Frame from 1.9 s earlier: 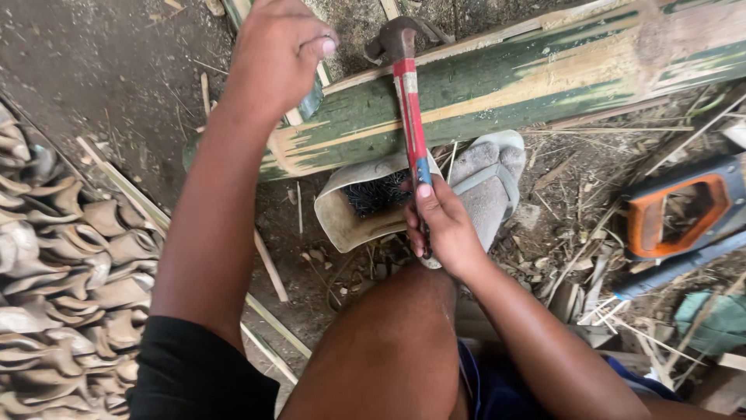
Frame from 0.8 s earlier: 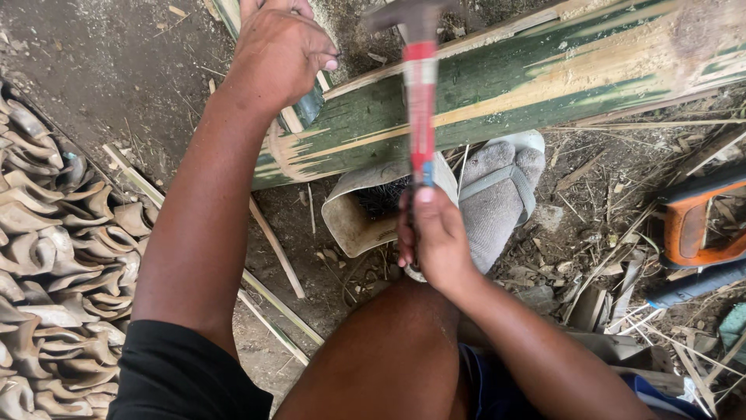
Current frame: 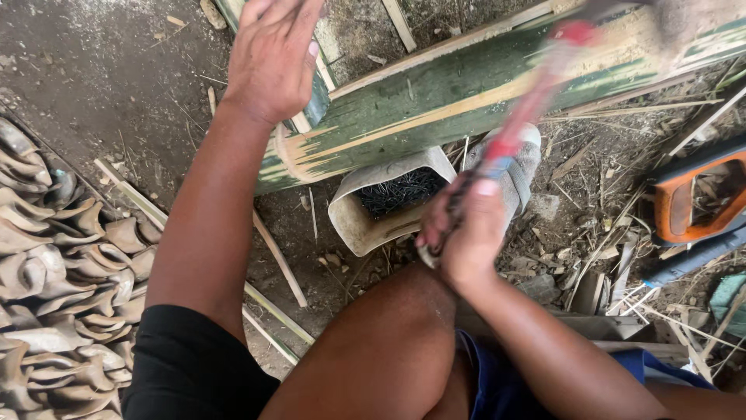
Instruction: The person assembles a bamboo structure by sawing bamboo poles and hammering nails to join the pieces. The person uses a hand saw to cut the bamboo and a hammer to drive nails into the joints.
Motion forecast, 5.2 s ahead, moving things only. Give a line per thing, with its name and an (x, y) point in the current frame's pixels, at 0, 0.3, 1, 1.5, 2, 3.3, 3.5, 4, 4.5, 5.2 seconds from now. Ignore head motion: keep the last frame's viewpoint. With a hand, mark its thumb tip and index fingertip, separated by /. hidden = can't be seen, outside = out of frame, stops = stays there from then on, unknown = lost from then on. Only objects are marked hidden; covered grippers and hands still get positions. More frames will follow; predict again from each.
red-handled claw hammer: (521, 117) (568, 121) (548, 112) (474, 116) (421, 119) (460, 27) stops
left hand: (304, 53)/outside (307, 53)/outside (299, 49)/(313, 5) (300, 46)/outside (304, 53)/outside (311, 363)/(309, 340) (311, 370)/(311, 346) (332, 376)/(334, 350) (328, 336)/(326, 314) (302, 315)/(292, 312)
right hand: (474, 177)/(441, 187) (492, 184)/(456, 186) (481, 180)/(448, 185) (443, 173)/(416, 187) (405, 180)/(386, 200) outside outside outside outside outside

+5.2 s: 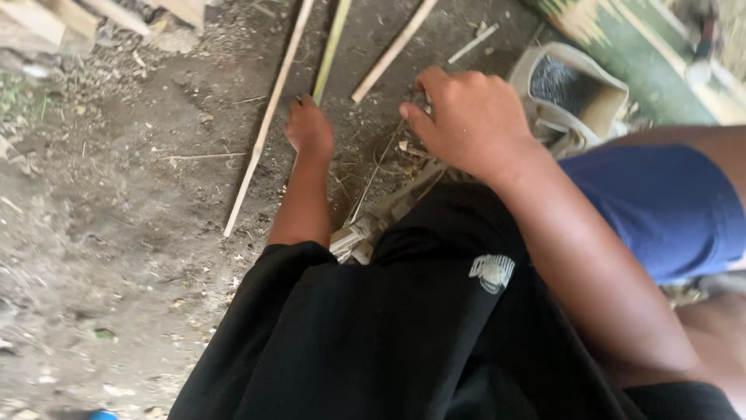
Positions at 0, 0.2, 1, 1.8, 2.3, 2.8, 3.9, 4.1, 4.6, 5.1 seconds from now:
white plastic nail container: (569, 96) (569, 96) (569, 96) (569, 96) (569, 96) (569, 96) (630, 62) outside outside outside
orange-handled hand saw: (696, 249) (696, 249) (696, 249) (696, 249) (696, 249) outside outside outside outside outside
thin green-skinned bamboo strip: (331, 49) (298, 82) outside outside outside outside stops
thin pale bamboo strip: (270, 111) (270, 111) (364, 32) (711, 73) outside outside stops
left hand: (317, 113)/(306, 101) (314, 120)/(298, 97) (352, 84)/(340, 83) outside outside outside (613, 100)/(610, 101) outside outside outside
right hand: (412, 112)/(431, 92) (402, 135)/(423, 116) (500, 113)/(513, 89) outside outside (648, 199)/(657, 203) (724, 195)/(726, 206) (705, 193)/(707, 198) (704, 212)/(702, 223) outside

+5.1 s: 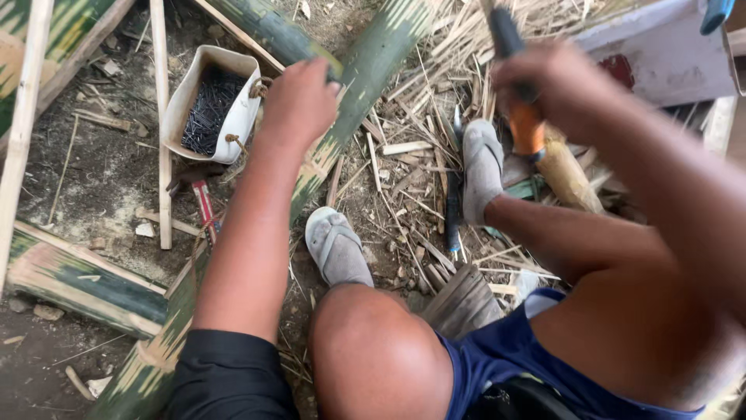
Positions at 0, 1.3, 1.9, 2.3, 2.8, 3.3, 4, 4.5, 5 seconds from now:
orange-handled hand saw: (507, 47) outside stops
thin green-skinned bamboo strip: (161, 117) (161, 117) (142, 122) (123, 130) outside (425, 8) (449, 6) outside outside
left hand: (335, 87)/(327, 70) outside outside outside outside outside outside outside outside
right hand: (499, 72)/(500, 81) outside outside outside outside outside outside outside outside

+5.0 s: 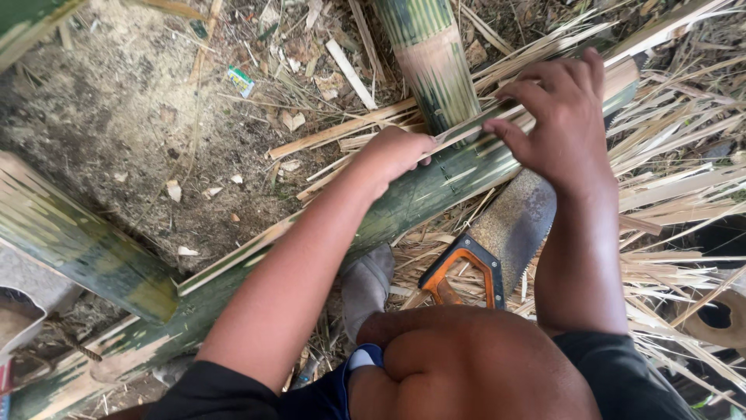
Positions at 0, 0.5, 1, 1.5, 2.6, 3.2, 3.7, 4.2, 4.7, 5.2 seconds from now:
orange-handled hand saw: (513, 224) (527, 200) (593, 181) hidden (26, 1) outside outside outside outside outside
thin green-skinned bamboo strip: (457, 135) (61, 175) outside outside outside outside outside outside outside outside
left hand: (434, 146)/(430, 165) (121, 132)/(115, 138) outside outside outside outside/(11, 88) outside outside outside/(19, 104) outside
right hand: (487, 115)/(513, 97) (449, 256)/(464, 243) (517, 267)/(548, 240) unknown

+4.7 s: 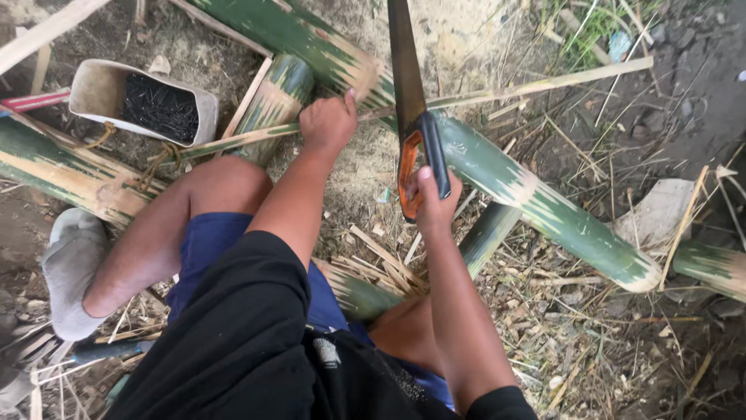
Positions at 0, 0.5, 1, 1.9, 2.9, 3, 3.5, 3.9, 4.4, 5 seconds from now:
orange-handled hand saw: (409, 87) (385, 102) (378, 105) (387, 141) (403, 135) (407, 152) (378, 141) (368, 133) stops
thin green-skinned bamboo strip: (379, 113) (361, 90) (359, 89) (358, 95) (368, 87) (340, 99) (366, 76) (350, 76) stops
left hand: (348, 93)/(338, 118) (345, 70)/(339, 101) (362, 79)/(339, 114) (361, 79)/(341, 118) (354, 90)/(331, 108) (336, 113)/(314, 102) (343, 85)/(326, 95) (311, 38)/(319, 75) (331, 79)/(316, 101) (332, 81)/(322, 107)
right hand: (420, 173)/(415, 175) (408, 201)/(404, 199) (398, 202)/(399, 203) (414, 249)/(409, 256) (422, 245)/(418, 246) (426, 270)/(420, 267) (399, 260)/(403, 261) (390, 247)/(390, 251) (383, 250)/(384, 254) (389, 249)/(393, 245)

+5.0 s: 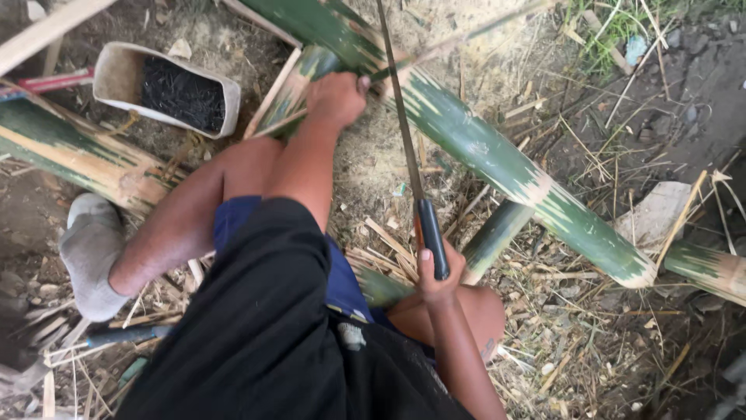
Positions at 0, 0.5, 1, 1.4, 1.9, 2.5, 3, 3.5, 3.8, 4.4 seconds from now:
orange-handled hand saw: (406, 134) (419, 149) (417, 142) (411, 149) (410, 143) (402, 113) (406, 108) (400, 84) (459, 139) (453, 196)
thin green-skinned bamboo strip: (379, 76) (401, 78) (395, 79) (394, 83) (391, 82) (387, 82) (389, 78) (390, 82) (389, 84) (342, 35)
left hand: (367, 81)/(353, 105) (388, 74)/(363, 103) (394, 74)/(362, 109) (390, 76)/(359, 112) (388, 75)/(360, 113) (385, 76)/(360, 112) (387, 69)/(363, 106) (389, 73)/(362, 111) (387, 77)/(358, 99) (357, 36)/(354, 18)
right hand: (422, 253)/(423, 248) (429, 256)/(427, 254) (436, 263)/(434, 261) (427, 251)/(424, 249) (432, 241)/(425, 244) (421, 201)/(417, 209) (422, 197)/(423, 207) (419, 176)/(418, 179) (467, 282)/(451, 273) (450, 308)/(440, 302)

